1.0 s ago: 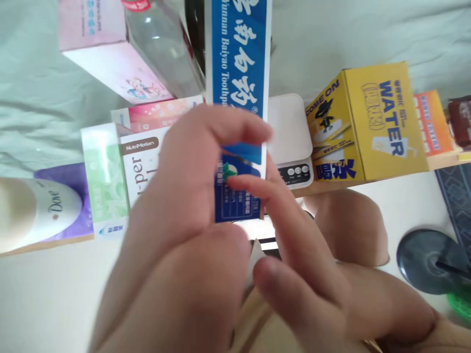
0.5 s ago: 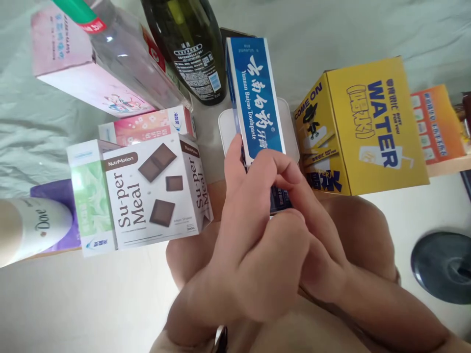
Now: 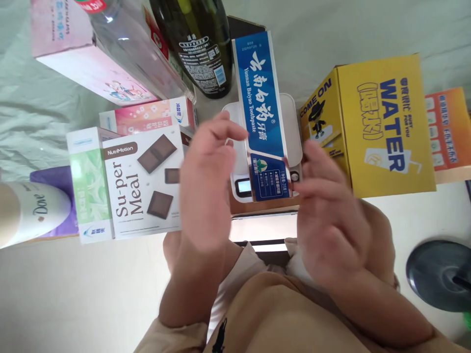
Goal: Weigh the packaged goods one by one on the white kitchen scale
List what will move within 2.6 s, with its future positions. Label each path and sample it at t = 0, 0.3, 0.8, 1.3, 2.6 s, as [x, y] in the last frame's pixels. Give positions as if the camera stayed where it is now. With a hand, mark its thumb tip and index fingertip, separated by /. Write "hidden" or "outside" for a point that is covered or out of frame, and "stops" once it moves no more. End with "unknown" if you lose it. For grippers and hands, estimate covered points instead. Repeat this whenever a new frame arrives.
blue Yunnan Baiyao toothpaste box: [261, 116] [261, 116] [261, 116] [261, 116] [266, 127]
right hand: [311, 229]/[298, 189] [363, 254]/[338, 249] [368, 274]/[336, 260] [290, 238]/[293, 228] [258, 203]/[269, 177]

